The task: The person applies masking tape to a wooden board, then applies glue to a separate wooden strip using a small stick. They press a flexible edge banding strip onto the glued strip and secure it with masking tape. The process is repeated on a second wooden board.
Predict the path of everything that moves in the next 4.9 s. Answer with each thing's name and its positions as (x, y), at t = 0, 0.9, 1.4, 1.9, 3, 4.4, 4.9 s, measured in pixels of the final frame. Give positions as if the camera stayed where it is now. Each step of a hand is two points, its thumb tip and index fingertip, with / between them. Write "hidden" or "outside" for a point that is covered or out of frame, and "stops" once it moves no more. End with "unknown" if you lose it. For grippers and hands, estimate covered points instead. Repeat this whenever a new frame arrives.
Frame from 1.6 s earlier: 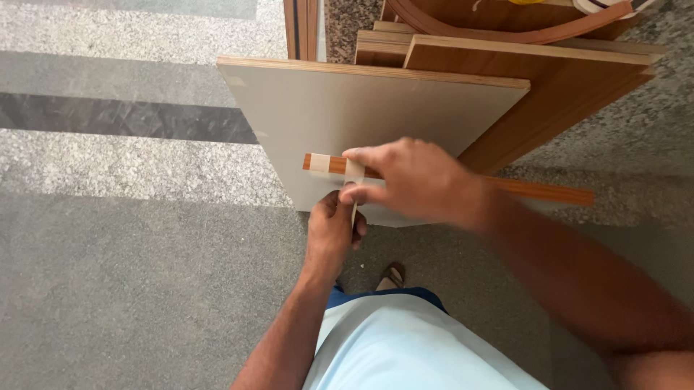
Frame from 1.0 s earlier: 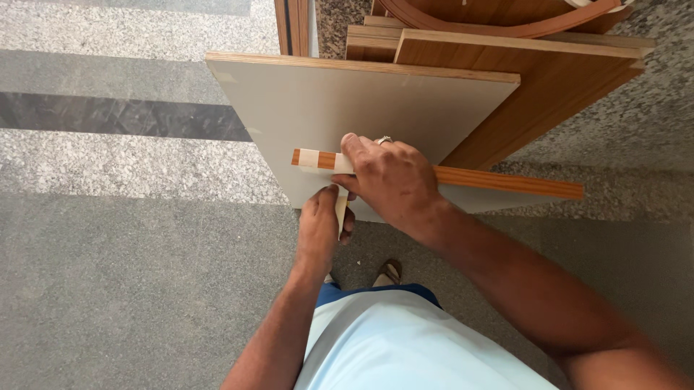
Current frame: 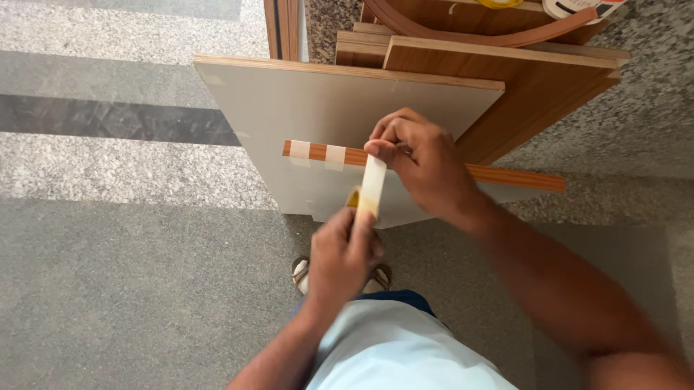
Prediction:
masking tape roll: (363, 208) (358, 205) (361, 206) (365, 210) (389, 238) (388, 216) (386, 217)
white board with orange edge banding: (401, 195) (401, 195) (401, 195) (393, 197) (396, 196) (389, 205) (400, 202)
left hand: (367, 215)/(374, 226) (363, 202)/(369, 214) (366, 200)/(375, 212) (359, 183)/(373, 204) (398, 233)/(402, 237) (383, 198)/(394, 229) (382, 195)/(390, 225)
right hand: (368, 147)/(384, 159) (364, 139)/(373, 139) (368, 144)/(376, 142) (354, 163)/(346, 158) (369, 186)/(362, 140) (387, 172)/(392, 182) (386, 191)/(392, 169)

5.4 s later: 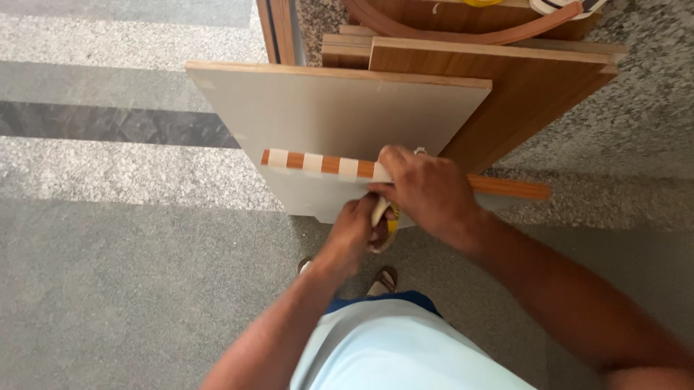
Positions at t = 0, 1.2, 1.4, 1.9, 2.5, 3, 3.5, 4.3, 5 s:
masking tape roll: (385, 222) (404, 214) (402, 221) (401, 231) (403, 217) (406, 231) (388, 214) (435, 221) (430, 219)
white board with orange edge banding: (385, 199) (374, 201) (372, 201) (372, 203) (374, 199) (374, 199) (369, 202) stops
left hand: (372, 195)/(390, 216) (412, 214)/(421, 233) (406, 205)/(415, 234) (402, 201)/(411, 231) (391, 192)/(412, 217) (410, 221)/(414, 246) (399, 209)/(398, 213) (458, 247)/(464, 245) (438, 223)/(446, 239)
right hand: (371, 195)/(396, 172) (407, 155)/(412, 154) (402, 169)/(408, 176) (399, 181)/(403, 186) (394, 194)/(420, 169) (430, 191)/(441, 168) (475, 203)/(486, 181) (450, 223)/(450, 199) (448, 162)/(455, 157)

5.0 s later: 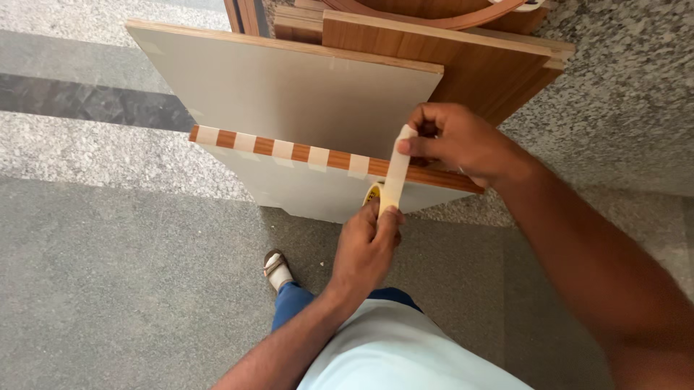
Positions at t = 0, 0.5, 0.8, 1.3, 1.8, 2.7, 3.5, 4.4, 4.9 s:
masking tape roll: (382, 204) (381, 211) (380, 212) (378, 220) (391, 237) (411, 214) (405, 216) (402, 214) (416, 217)
white board with orange edge banding: (325, 187) (326, 192) (327, 192) (328, 188) (330, 181) (327, 185) (329, 187) (334, 180) (339, 179)
left hand: (389, 208)/(397, 225) (386, 195)/(394, 221) (383, 194)/(391, 223) (372, 196)/(389, 219) (392, 222)/(400, 244) (422, 211)/(427, 237) (408, 195)/(416, 225) (394, 192)/(411, 218) (429, 245)/(437, 229)
right hand: (402, 148)/(410, 144) (383, 162)/(374, 165) (396, 163)/(384, 165) (375, 196)/(398, 167) (406, 185)/(423, 167) (434, 145)/(439, 151) (409, 168)/(404, 178) (400, 191)/(426, 171) (445, 195)/(447, 145)

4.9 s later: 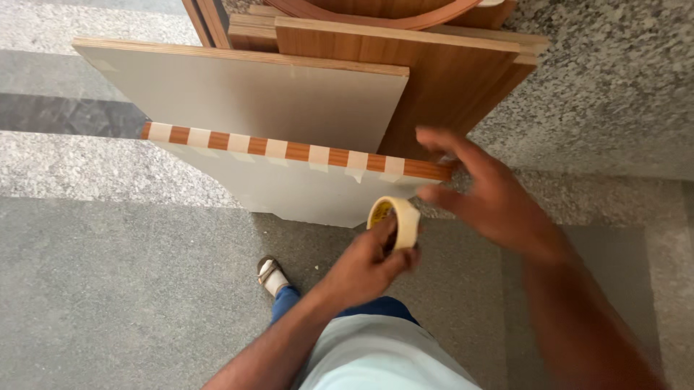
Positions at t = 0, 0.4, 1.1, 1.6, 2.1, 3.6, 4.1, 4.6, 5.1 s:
masking tape roll: (394, 224) (413, 226) (409, 222) (411, 229) (412, 228) (408, 234) (363, 231) (142, 167) (162, 146)
left hand: (407, 253)/(416, 235) (423, 222)/(430, 246) (417, 227)/(428, 244) (421, 237)/(432, 253) (421, 232)/(432, 248) (398, 216)/(415, 234) (370, 236)/(370, 242) (213, 168)/(140, 149) (210, 150)/(177, 127)
right hand: (416, 203)/(420, 149) (434, 165)/(433, 167) (420, 158)/(431, 158) (426, 159)/(437, 163) (424, 156)/(433, 160) (405, 211)/(415, 193) (405, 200)/(409, 177) (364, 195)/(467, 146) (377, 181)/(492, 172)

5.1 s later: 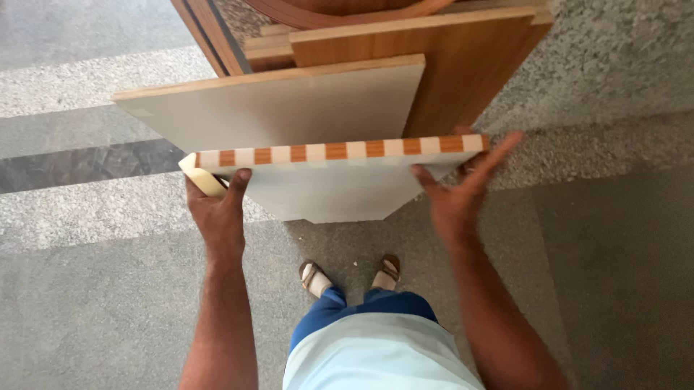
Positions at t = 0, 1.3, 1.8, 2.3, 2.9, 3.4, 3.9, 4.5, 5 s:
masking tape roll: (202, 175) outside outside outside outside outside outside outside outside
white board with orange edge banding: (338, 182) outside outside outside outside outside outside (189, 37) (189, 37)
left hand: (245, 171)/(211, 155) outside outside outside outside outside outside outside (172, 33)/(182, 28)
right hand: (409, 170)/(524, 140) (95, 117)/(154, 93) (61, 73)/(105, 70) (87, 16)/(115, 31) (154, 0)/(171, 22) (187, 16)/(206, 40) (235, 15)/outside (224, 2)/outside (141, 113)/(154, 114)

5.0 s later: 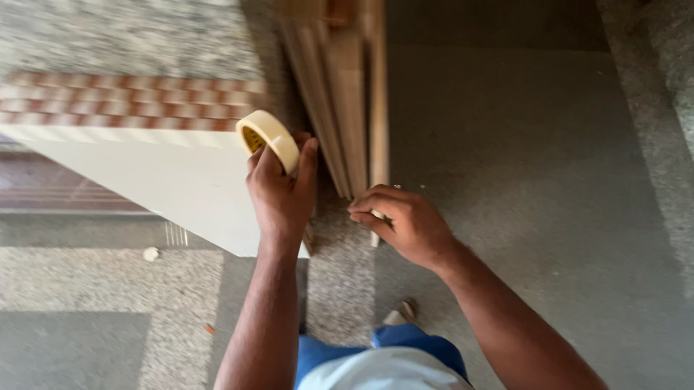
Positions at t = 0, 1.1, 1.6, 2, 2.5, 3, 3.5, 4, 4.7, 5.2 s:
masking tape roll: (268, 142) (326, 168) (322, 239) (350, 265) (413, 274) (423, 272) (417, 282) (411, 280) (410, 271) (424, 114)
white board with bare plywood edge: (364, 152) (364, 152) (354, 158) (358, 163) (396, 172) (404, 166) (394, 179) (388, 174) (390, 167) (392, 66)
left hand: (309, 142)/(300, 140) (361, 159)/(326, 162) (342, 211)/(323, 237) (335, 239)/(329, 262) (431, 248)/(403, 262) (435, 244)/(406, 262) (425, 252)/(404, 270) (417, 249)/(400, 267) (418, 244)/(397, 262) (432, 96)/(415, 107)
right hand: (355, 222)/(356, 214) (377, 129)/(350, 101) (358, 17)/(342, 14) (350, 9)/(346, 20) (398, 15)/(401, 38) outside/(405, 35) (404, 11)/(399, 44) (395, 11)/(395, 39) (404, 1)/(394, 42) outside

